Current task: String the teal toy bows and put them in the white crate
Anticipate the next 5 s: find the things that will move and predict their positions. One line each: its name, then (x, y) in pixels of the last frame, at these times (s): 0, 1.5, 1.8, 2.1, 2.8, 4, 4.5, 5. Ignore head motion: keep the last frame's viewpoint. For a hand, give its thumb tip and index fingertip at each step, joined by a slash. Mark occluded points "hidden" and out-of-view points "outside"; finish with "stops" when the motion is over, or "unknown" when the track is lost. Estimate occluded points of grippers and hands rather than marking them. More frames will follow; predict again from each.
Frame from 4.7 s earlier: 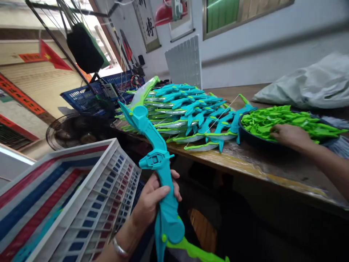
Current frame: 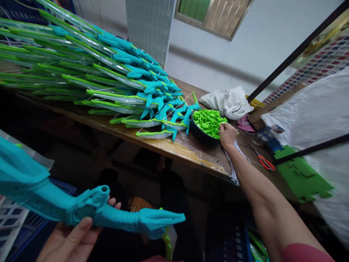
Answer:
teal and green toy bow: (90, 207) (122, 200) (122, 201) (123, 203) (124, 204) hidden hidden (119, 253)
small green plastic insert: hidden (126, 200) (128, 201) (128, 203) (130, 203) hidden hidden (111, 259)
left hand: (93, 207)/(92, 193) (130, 202)/(132, 193) (129, 203)/(132, 193) (130, 206)/(134, 197) (130, 208)/(134, 197) unknown
right hand: (218, 124)/(218, 126) (135, 204)/(131, 205) (128, 203)/(129, 179) (124, 207)/(127, 190) (124, 210)/(127, 190) (186, 165)/(185, 165) (233, 157)/(236, 158) (218, 164)/(218, 170)

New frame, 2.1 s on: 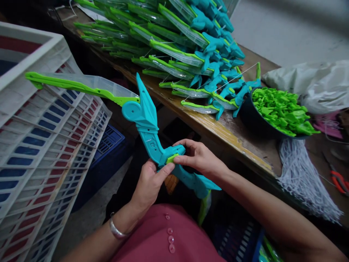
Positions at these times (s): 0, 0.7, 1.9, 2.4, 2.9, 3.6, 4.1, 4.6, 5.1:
teal and green toy bow: (168, 156) (169, 158) hidden hidden (161, 189) (161, 202) (148, 210) (151, 196) (151, 197)
small green plastic insert: (172, 159) (174, 159) hidden hidden (156, 190) (161, 204) (146, 211) hidden hidden
white bowstring: hidden hidden hidden hidden (287, 151) (187, 161) (197, 181) (204, 176) (194, 174)
right hand: (171, 159)/(171, 149) (172, 162)/(172, 148) (229, 147)/(226, 146) (290, 159)/(295, 161) (272, 159)/(268, 165) (188, 173)/(179, 178) (223, 158)/(222, 158) (241, 174)/(238, 174) (218, 173)/(216, 175)

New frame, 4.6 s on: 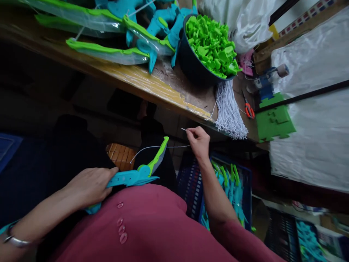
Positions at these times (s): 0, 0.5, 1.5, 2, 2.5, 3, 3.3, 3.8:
teal and green toy bow: (98, 196) (97, 197) (100, 193) (117, 169) (130, 160) (112, 183) (94, 194) (96, 195)
small green plastic insert: hidden hidden hidden (116, 174) (130, 164) hidden hidden hidden
white bowstring: (155, 146) (148, 148) (148, 148) (165, 146) (164, 135) (98, 186) (118, 201) (120, 202)
left hand: (110, 185)/(116, 178) (108, 185)/(113, 181) (109, 182)/(116, 179) outside outside outside unknown
right hand: (188, 131)/(186, 132) (171, 137)/(169, 140) (166, 139)/(168, 138) (187, 137)/(187, 140) (165, 135)/(167, 135) outside (5, 229)/outside (7, 226)/outside

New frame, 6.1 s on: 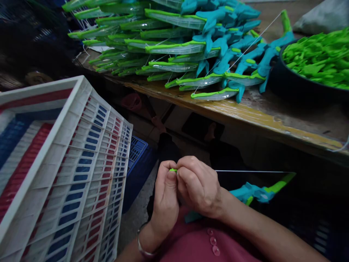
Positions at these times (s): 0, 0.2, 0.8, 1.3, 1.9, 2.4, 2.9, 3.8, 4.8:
teal and green toy bow: (221, 204) (239, 223) (234, 238) (237, 209) (256, 222) (259, 226) (255, 205) (247, 177) (251, 181)
white bowstring: (240, 171) (298, 212) (259, 238) (255, 188) (280, 201) (288, 210) (282, 191) (264, 164) (268, 169)
left hand: (171, 171)/(179, 169) (177, 169)/(185, 169) (164, 195)/(169, 197) (179, 179)/(179, 181) (184, 182)/(187, 191) (187, 180)/(185, 191) (194, 164)/(192, 173) (198, 149)/(194, 161) (203, 157)/(198, 163)
right hand: (180, 178)/(175, 179) (203, 173)/(200, 183) (180, 221)/(176, 233) (179, 184)/(177, 183) (190, 186)/(185, 191) (197, 188)/(197, 199) (202, 164)/(207, 170) (203, 153)/(202, 156) (205, 153)/(206, 158)

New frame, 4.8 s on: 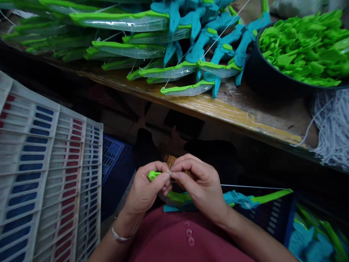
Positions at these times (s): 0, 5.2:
teal and green toy bow: (221, 199) (243, 46)
right hand: (173, 170)/(173, 177) (297, 143)/(288, 145)

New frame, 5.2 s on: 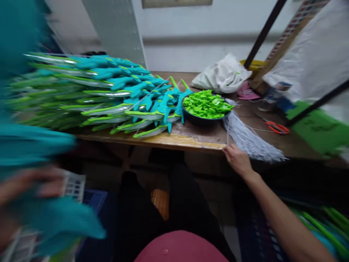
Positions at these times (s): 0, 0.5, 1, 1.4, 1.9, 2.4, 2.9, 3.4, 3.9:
teal and green toy bow: hidden (139, 180) (135, 188) (132, 185) (131, 184) (125, 184) (135, 179) (132, 179) (134, 181)
small green plastic insert: hidden hidden hidden hidden hidden (193, 116) (143, 178) (140, 185) (135, 183)
right hand: (223, 149)/(222, 152) (212, 143)/(213, 145) (197, 112)/(200, 110) (198, 113)/(201, 111) (197, 114)/(200, 115) (190, 104)/(193, 117) (147, 175)/(142, 170) (143, 186)/(142, 185) (142, 187)/(134, 183)

